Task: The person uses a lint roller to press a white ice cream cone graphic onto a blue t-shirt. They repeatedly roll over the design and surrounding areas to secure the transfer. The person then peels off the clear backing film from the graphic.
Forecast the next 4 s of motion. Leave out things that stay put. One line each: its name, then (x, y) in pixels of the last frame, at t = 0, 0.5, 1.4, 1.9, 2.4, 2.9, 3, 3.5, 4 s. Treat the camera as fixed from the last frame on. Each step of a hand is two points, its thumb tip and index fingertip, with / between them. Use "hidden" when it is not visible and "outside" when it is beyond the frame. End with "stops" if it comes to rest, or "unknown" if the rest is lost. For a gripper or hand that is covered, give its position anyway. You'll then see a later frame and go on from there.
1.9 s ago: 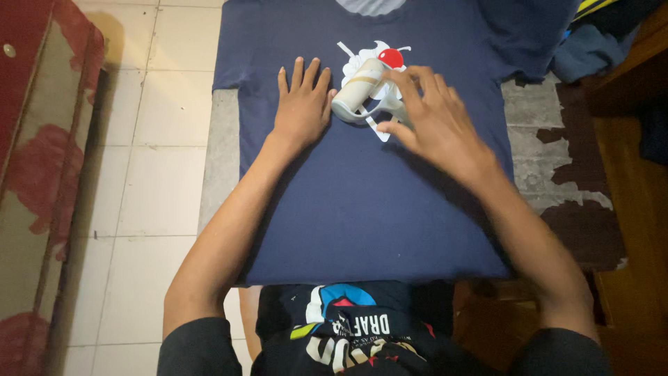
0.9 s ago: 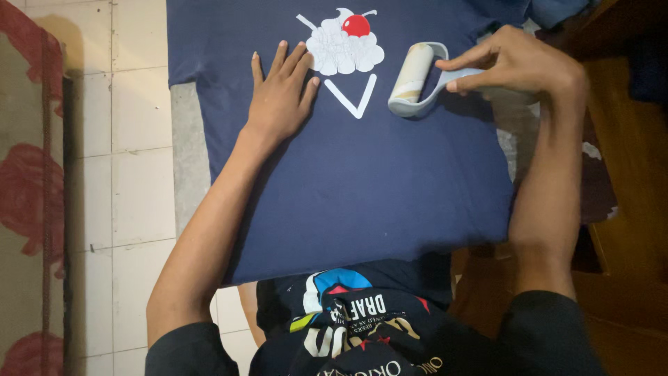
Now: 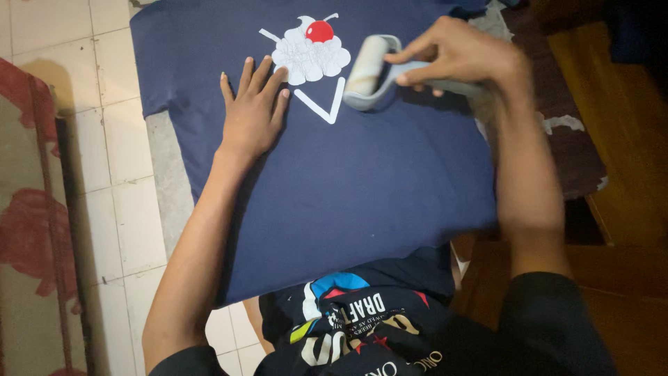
gray lint roller: (388, 75) (371, 70) (402, 78) (378, 66) (348, 48) (358, 58) (345, 34) (348, 53) (353, 60)
right hand: (403, 84)/(388, 61) (383, 84)/(370, 60) (410, 87)/(398, 64) (407, 96)/(379, 34) (382, 73)/(362, 26) (344, 84)/(354, 46) (342, 77)/(350, 43) (336, 94)/(350, 63) (339, 95)/(347, 66)

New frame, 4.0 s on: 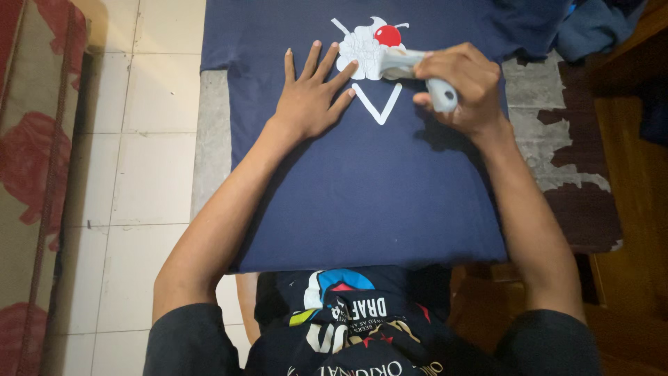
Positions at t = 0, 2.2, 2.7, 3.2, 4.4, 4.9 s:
gray lint roller: (415, 69) (364, 53) (362, 64) (362, 64) (360, 53) (422, 54)
right hand: (408, 96)/(421, 72) (360, 124)/(361, 87) (285, 227)/(273, 207) outside/(253, 362) (338, 111)/(348, 76) (445, 51)/(444, 21)

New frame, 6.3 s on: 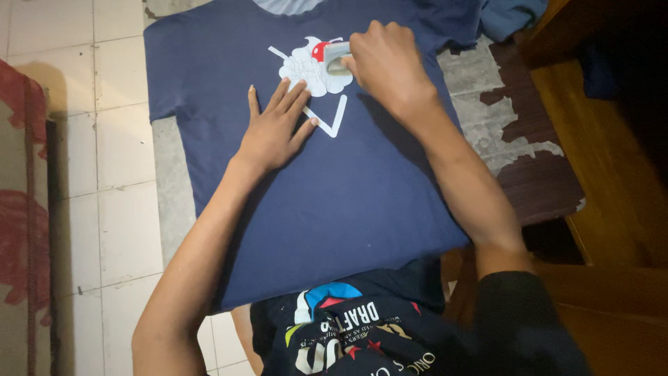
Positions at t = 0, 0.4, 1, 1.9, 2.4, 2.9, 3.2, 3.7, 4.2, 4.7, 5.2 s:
gray lint roller: (342, 55) (344, 76) (343, 56) (348, 73) (350, 76) (348, 79) (348, 63) (338, 85) (389, 98) (409, 114) (414, 108)
left hand: (315, 121)/(306, 91) (314, 123)/(305, 94) (311, 121)/(303, 91) (311, 121)/(304, 91) (313, 121)/(305, 91) (311, 120)/(304, 90) (310, 119)/(301, 90) (287, 105)/(274, 79) (283, 104)/(269, 81) (312, 119)/(309, 92) (335, 138)/(335, 112)
right hand: (343, 65)/(366, 53) (347, 83)/(373, 70) (347, 68)/(367, 52) (352, 82)/(372, 64) (352, 86)/(374, 68) (351, 89)/(375, 73) (359, 73)/(357, 49) (362, 98)/(344, 73) (409, 100)/(388, 80) (445, 133)/(426, 113) (451, 122)/(436, 101)

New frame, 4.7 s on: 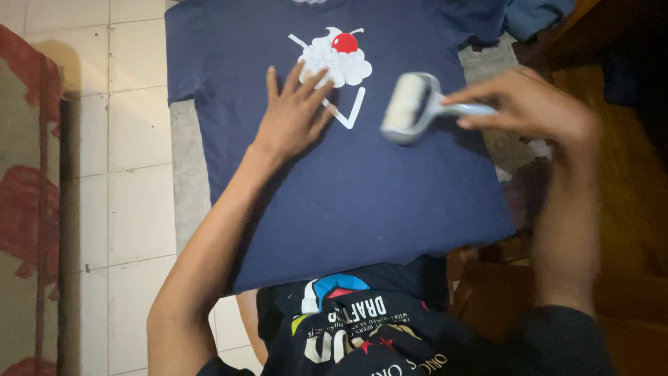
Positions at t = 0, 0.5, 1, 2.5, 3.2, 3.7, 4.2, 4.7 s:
gray lint roller: (427, 109) (433, 102) (490, 138) (490, 118) (493, 123) (432, 98) (470, 96) (476, 130)
left hand: (332, 109)/(330, 82) (355, 129)/(356, 103) stops
right hand: (467, 128)/(448, 108) (473, 117)/(458, 96) (523, 160)/(509, 133) (507, 137)/(501, 109) (509, 144)/(506, 114) (454, 127)/(451, 101) (496, 125)/(490, 100) (500, 143)/(489, 122)

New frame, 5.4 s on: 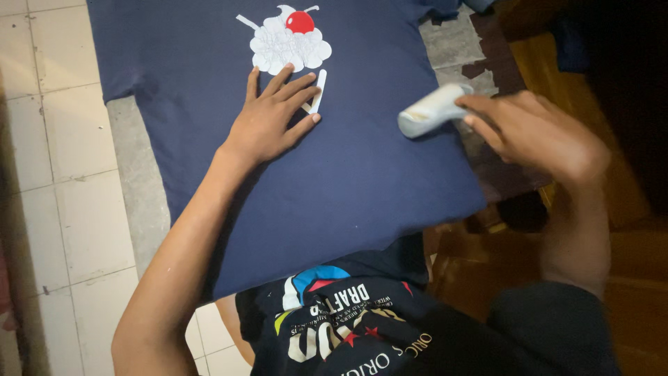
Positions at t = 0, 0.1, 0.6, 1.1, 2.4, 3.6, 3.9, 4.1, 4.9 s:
gray lint roller: (444, 110) (452, 122) (438, 102) (432, 92) (444, 136) (395, 127) (324, 113) (363, 138) (331, 168)
left hand: (317, 118)/(315, 92) (317, 119)/(315, 91) (318, 118)/(315, 91) (316, 119)/(314, 91) (318, 118)/(316, 92) (299, 111)/(301, 85) (269, 99)/(265, 76) (269, 97)/(264, 73) (241, 129)/(231, 85)
right hand: (467, 117)/(462, 101) (473, 129)/(470, 111) (457, 119)/(456, 93) (445, 106)/(446, 81) (460, 143)/(459, 124) (420, 135)/(407, 111) (353, 126)/(340, 106) (394, 158)/(378, 135) (356, 179)/(330, 158)

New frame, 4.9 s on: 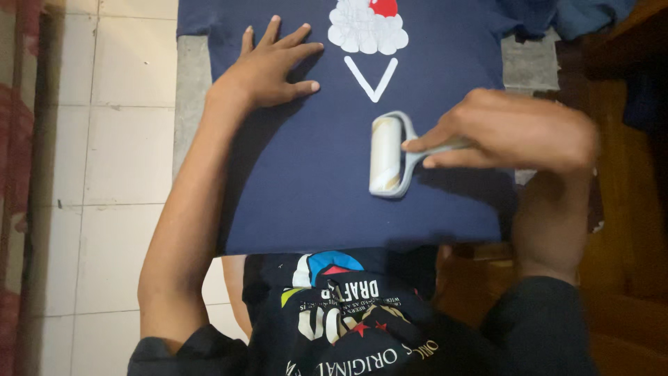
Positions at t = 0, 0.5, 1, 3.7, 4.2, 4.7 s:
gray lint roller: (405, 155) (321, 160) (271, 162) hidden hidden hidden
left hand: (316, 93)/(319, 47) (289, 91)/(295, 39) (235, 10)/outside unknown
right hand: (429, 171)/(405, 145) (344, 180)/(324, 154) (291, 185)/(269, 157) unknown

